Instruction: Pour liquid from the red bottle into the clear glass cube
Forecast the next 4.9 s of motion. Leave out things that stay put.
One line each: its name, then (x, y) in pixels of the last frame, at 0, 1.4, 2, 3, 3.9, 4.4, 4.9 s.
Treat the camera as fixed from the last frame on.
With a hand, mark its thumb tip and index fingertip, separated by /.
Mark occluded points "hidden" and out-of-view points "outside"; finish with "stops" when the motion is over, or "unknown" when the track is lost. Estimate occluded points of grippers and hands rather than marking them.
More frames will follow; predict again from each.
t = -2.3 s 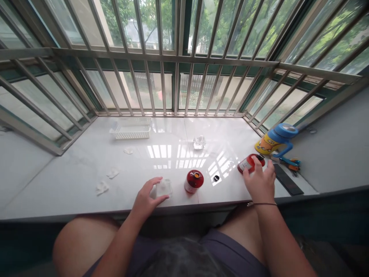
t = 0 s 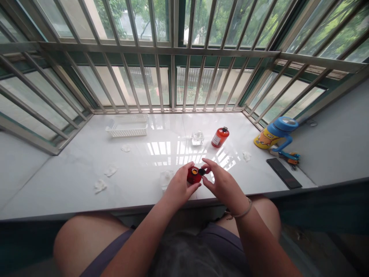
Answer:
red bottle with white label: (194, 175) (193, 176) (212, 168) (239, 160) stops
clear glass cube: (166, 180) (166, 180) (166, 180) (207, 165) (216, 161) stops
black bottle cap: (202, 171) (194, 172) (222, 160) (247, 153) stops
crumpled white tissue: (246, 156) (246, 156) (246, 156) hidden hidden (254, 161) (263, 181)
left hand: (199, 185)/(195, 163) (197, 182)/(193, 164) (187, 190)/(178, 172) (211, 174)/(206, 157) (208, 215)/(210, 209) (176, 232)/(175, 229) unknown
right hand: (204, 176)/(202, 160) (197, 176)/(201, 163) (222, 164)/(231, 161) (259, 174)/(265, 174) (251, 164)/(250, 161) (250, 161)/(250, 161) (259, 184)/(260, 185)

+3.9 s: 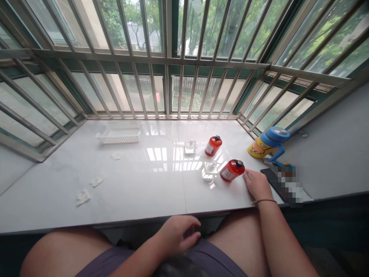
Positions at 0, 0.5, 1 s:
crumpled white tissue: hidden (248, 172) (257, 195)
left hand: (197, 234)/(199, 226) (165, 250)/(164, 246) unknown
right hand: (245, 175)/(244, 172) (244, 171)/(244, 171) (253, 199)/(254, 199)

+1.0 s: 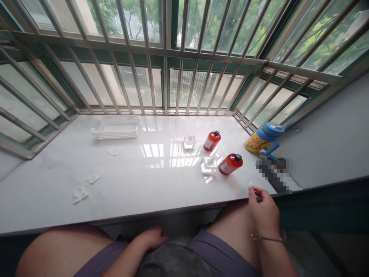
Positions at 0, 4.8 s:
crumpled white tissue: (253, 186) (133, 161)
right hand: (249, 189)/(250, 190) (128, 177)/(135, 165)

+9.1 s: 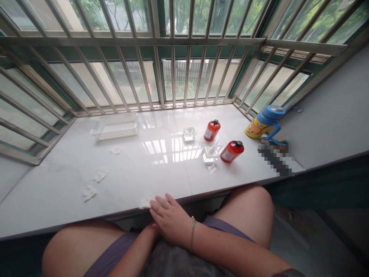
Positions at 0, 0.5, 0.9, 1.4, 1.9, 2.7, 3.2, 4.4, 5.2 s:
red bottle with white label: (212, 131) (212, 131) (212, 131) (212, 131) (212, 131) (212, 131) (212, 131) (178, 153) (165, 169)
clear glass cube: (189, 135) (189, 135) (189, 135) (189, 135) (189, 135) (179, 142) (133, 185) stops
crumpled white tissue: (145, 204) (215, 183) (256, 157) hidden hidden hidden hidden (237, 155) (237, 155)
right hand: (152, 227)/(148, 212) (224, 196)/(217, 189) (255, 160)/(253, 156) (240, 149)/(242, 141) (192, 131)/(191, 132) (178, 138)/(177, 137) (135, 192)/(128, 185) (172, 150)/(175, 147) (203, 156)/(205, 145)

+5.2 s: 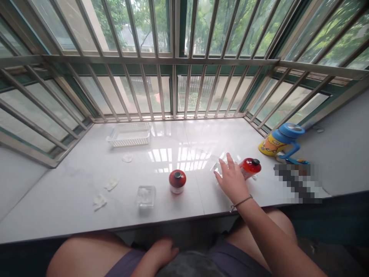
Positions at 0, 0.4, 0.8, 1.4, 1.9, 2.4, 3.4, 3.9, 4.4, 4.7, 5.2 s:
red bottle with white label: (249, 168) (249, 168) (249, 168) (239, 162) (219, 145) stops
red bottle with white label: (177, 182) (177, 182) (177, 182) (177, 182) (177, 182) (180, 178) (189, 197) stops
clear glass cube: (220, 168) (209, 157) (197, 147) stops
black bottle cap: (255, 162) (255, 162) (255, 162) (244, 155) (222, 137) (226, 137) stops
black bottle cap: (178, 175) (178, 175) (178, 175) (178, 175) (178, 175) (179, 175) (189, 192) stops
left hand: (176, 251)/(175, 252) (176, 250)/(175, 252) (175, 249)/(174, 249) (176, 250)/(175, 252) (182, 250)/(182, 252) (191, 183)/(181, 167) (199, 200)/(198, 190) (200, 201)/(193, 190) (199, 200)/(188, 189) (199, 200)/(188, 191) (200, 200)/(189, 188)
right hand: (217, 171)/(219, 159) (207, 159)/(207, 152) (196, 153)/(196, 141) (232, 160)/(244, 149) (213, 147)/(226, 133) (194, 200)/(198, 183) (193, 211)/(198, 185) (193, 208)/(197, 186) (194, 208)/(197, 186) (195, 209)/(197, 185) (201, 213)/(192, 188)

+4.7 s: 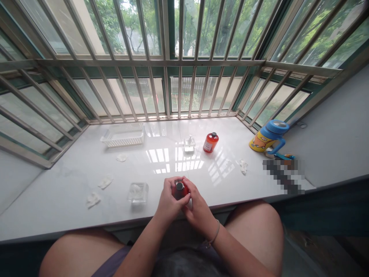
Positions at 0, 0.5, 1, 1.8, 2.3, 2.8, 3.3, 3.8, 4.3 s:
black bottle cap: (179, 186) (179, 186) (179, 185) (179, 187) (184, 180) (216, 176) (235, 174) stops
left hand: (188, 194)/(177, 186) (188, 194)/(179, 183) (189, 194)/(180, 182) (186, 193)/(178, 181) (190, 194)/(178, 183) (190, 195)/(179, 183) (190, 195)/(179, 182) (172, 197)/(160, 180) (147, 193)/(136, 180)
right hand: (185, 203)/(185, 180) (189, 206)/(179, 182) (190, 204)/(179, 182) (180, 191)/(176, 184) (186, 185)/(183, 175) (218, 174)/(215, 174) (238, 170)/(238, 172) (210, 184)/(206, 182) (182, 203)/(193, 178)

